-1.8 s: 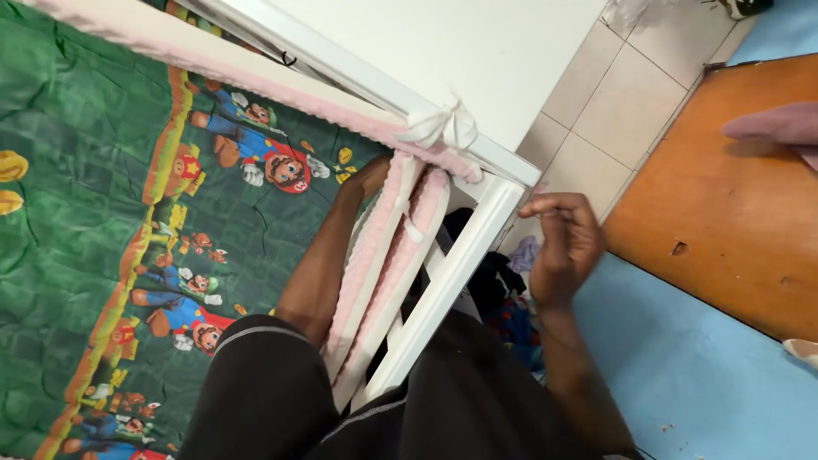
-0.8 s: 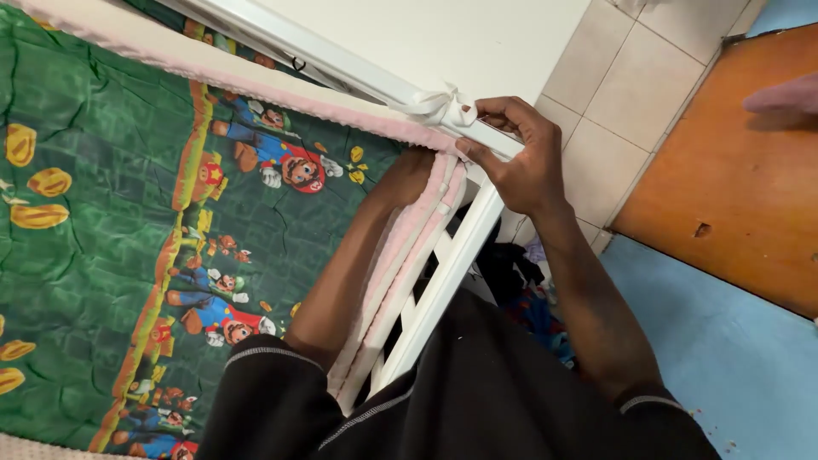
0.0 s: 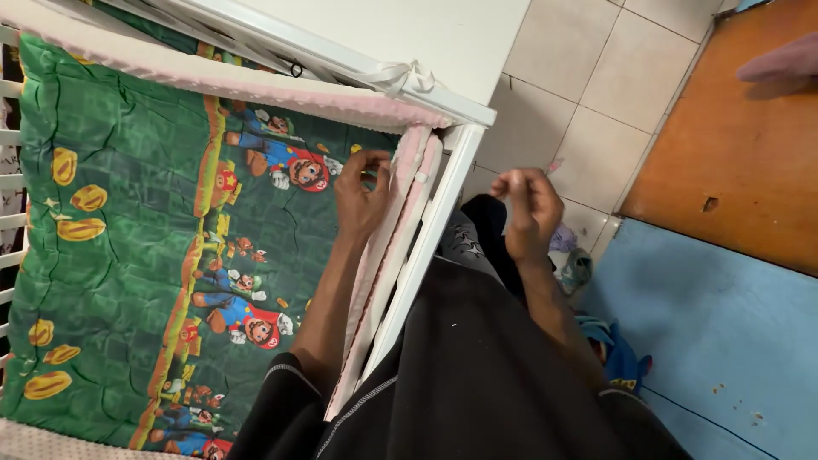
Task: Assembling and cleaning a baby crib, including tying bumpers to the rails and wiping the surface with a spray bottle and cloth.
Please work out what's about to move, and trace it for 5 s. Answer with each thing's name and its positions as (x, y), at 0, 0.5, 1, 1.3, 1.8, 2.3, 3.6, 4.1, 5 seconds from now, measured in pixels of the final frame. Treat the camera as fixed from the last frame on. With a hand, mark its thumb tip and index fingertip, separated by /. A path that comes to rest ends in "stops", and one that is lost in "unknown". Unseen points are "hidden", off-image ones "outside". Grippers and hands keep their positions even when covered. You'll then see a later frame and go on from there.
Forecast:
pink padded crib bumper: (390, 256) (382, 282) (374, 296) (378, 293) (409, 318) (495, 413) stops
white bumper tie ribbon: hidden (431, 185) (446, 176) (467, 156) (492, 203) (488, 191) (461, 188) (457, 184) (495, 179)
left hand: (386, 167)/(387, 156) (421, 185)/(423, 173) (429, 176)/(436, 155) (422, 159)/(402, 131) (442, 164)/(441, 150) (497, 199)/(498, 191) (377, 173)/(389, 165) (356, 152)/(373, 154) (488, 193)/(481, 163)
right hand: (509, 177)/(498, 177) (429, 191)/(439, 166) (456, 177)/(449, 167) (509, 164)/(493, 170) (543, 196)/(511, 201) (501, 197)/(500, 148) (517, 198)/(512, 197) (549, 151)/(543, 155) (505, 184)/(489, 185)

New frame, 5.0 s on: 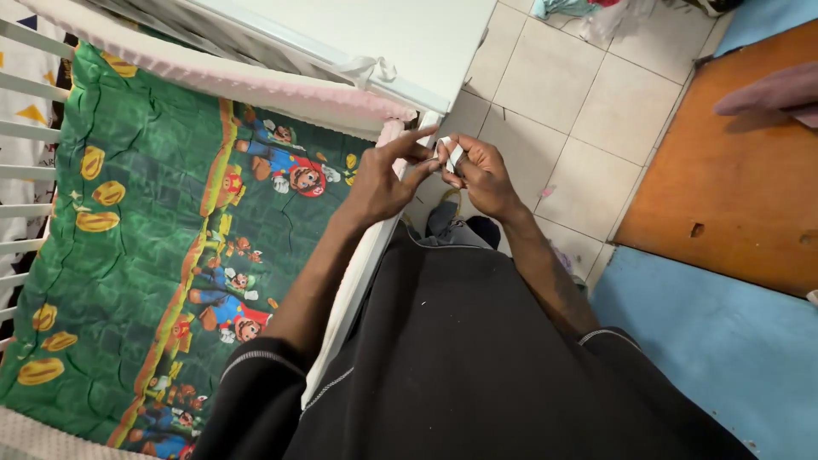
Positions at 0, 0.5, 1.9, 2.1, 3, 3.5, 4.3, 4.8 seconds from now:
white bumper tie ribbon: (444, 153) (436, 153) (420, 174) (416, 175) (443, 170) (412, 163) (416, 166) (427, 172)
left hand: (435, 163)/(430, 137) (424, 160)/(416, 122) (391, 174)/(383, 173) (405, 155)/(404, 166) (428, 176)/(429, 171) (414, 156)/(399, 135) (416, 174)/(402, 153) (408, 175)/(416, 162)
right hand: (456, 161)/(440, 160) (467, 136)/(445, 137) (453, 162)/(427, 162) (440, 180)/(408, 174) (480, 117)/(450, 119) (426, 175)/(425, 148) (427, 160)/(426, 157) (431, 168)/(426, 167)

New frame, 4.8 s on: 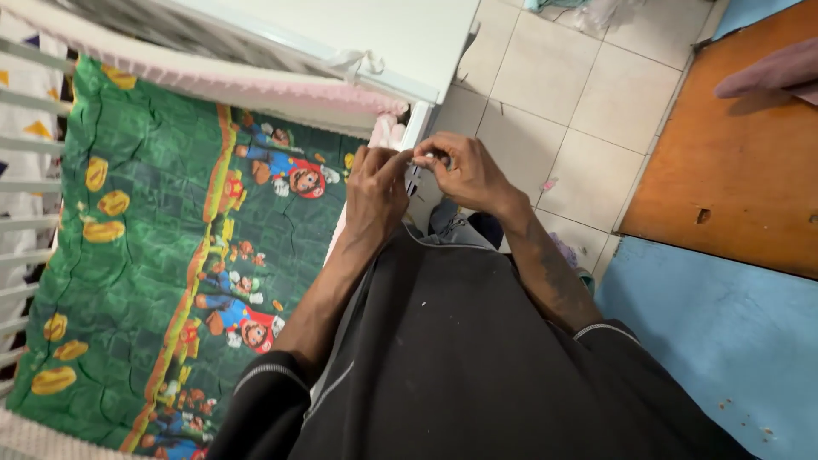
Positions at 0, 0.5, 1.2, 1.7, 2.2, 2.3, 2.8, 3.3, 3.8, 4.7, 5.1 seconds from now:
pink padded crib bumper: (339, 236) (339, 236) (339, 236) (333, 238) (328, 219) (327, 219) (338, 233) (336, 248) (344, 250) (361, 298) (361, 298)
white bumper tie ribbon: (419, 158) (400, 175) (393, 186) (399, 178) stops
white bumper tie ribbon: hidden hidden hidden (385, 129) (337, 127) (337, 119) (355, 153) (357, 154) (366, 153) (436, 118) (469, 101)
left hand: (402, 164)/(409, 151) (413, 171)/(397, 164) (362, 190)/(362, 181) (382, 135)/(383, 129) (383, 118)/(385, 120) (376, 114)/(376, 110) (379, 141)/(381, 136) (393, 146)/(396, 139) (402, 144)/(401, 139) (453, 139)/(469, 108) (468, 103)/(470, 93)
right hand: (424, 157)/(420, 155) (418, 161)/(412, 156) (426, 175)/(422, 171) (428, 176)/(426, 170) (422, 120)/(414, 112) (429, 115)/(422, 108) (434, 157)/(427, 147) (421, 168)/(415, 146) (418, 158)/(416, 143) (425, 158)/(423, 154) (420, 157)/(418, 145)

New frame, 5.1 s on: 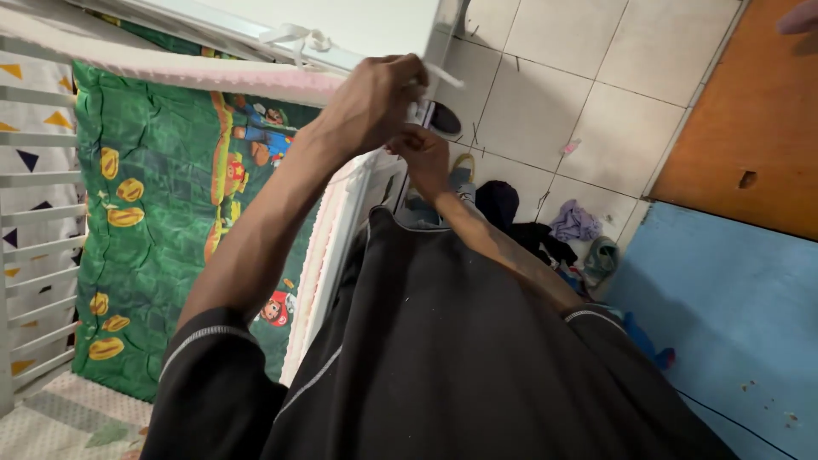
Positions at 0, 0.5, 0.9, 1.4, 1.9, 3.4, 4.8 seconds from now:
white bumper tie ribbon: (432, 79) (415, 109) hidden hidden hidden (409, 165) (409, 171)
left hand: (417, 88)/(419, 76) (400, 124)/(400, 112) (411, 148)/(405, 142) (402, 167)/(391, 140) (431, 183)/(423, 158) (410, 177)/(406, 167) (416, 192)/(413, 187)
right hand: (392, 141)/(390, 128) (396, 148)/(396, 137) (405, 161)/(404, 150) (402, 149)/(400, 140) (411, 146)/(402, 142) (409, 145)/(400, 143) (398, 140)/(389, 137)

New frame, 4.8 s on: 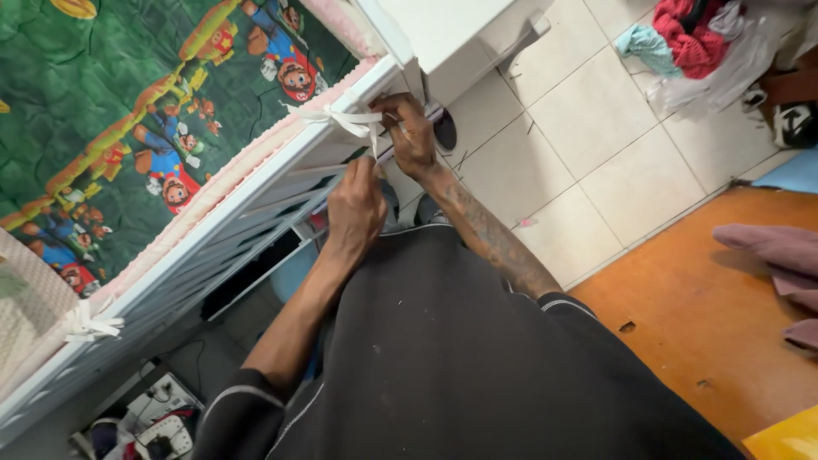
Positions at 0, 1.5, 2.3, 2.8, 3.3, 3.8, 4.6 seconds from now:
white bumper tie ribbon: (376, 147) (382, 99) (379, 99) (377, 99) (366, 110) (371, 110) (363, 137)
left hand: (370, 169)/(369, 163) (360, 132)/(374, 103) (361, 115)/(379, 102) (366, 107)/(377, 101) (387, 160)/(355, 127) (367, 121)/(365, 116) (342, 148)/(343, 141)

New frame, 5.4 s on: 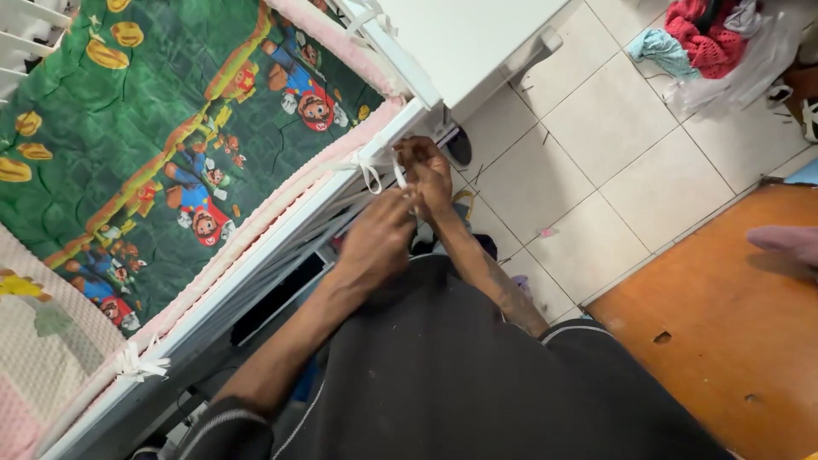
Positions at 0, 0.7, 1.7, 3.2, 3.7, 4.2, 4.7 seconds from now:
white bumper tie ribbon: (399, 172) hidden (422, 140) (419, 149) (413, 151) (405, 142) (407, 142)
left hand: (398, 226)/(405, 210) (450, 137)/(451, 120) (400, 166)/(408, 130) (403, 168)/(401, 152) (402, 166)/(398, 151) (397, 168)/(404, 143) (400, 171)/(406, 147)
right hand: (409, 149)/(409, 141) (414, 155)/(407, 154) (409, 157)/(399, 141) (412, 147)/(426, 148) (410, 163)/(411, 140) (405, 154)/(395, 136) (403, 147)/(393, 134)

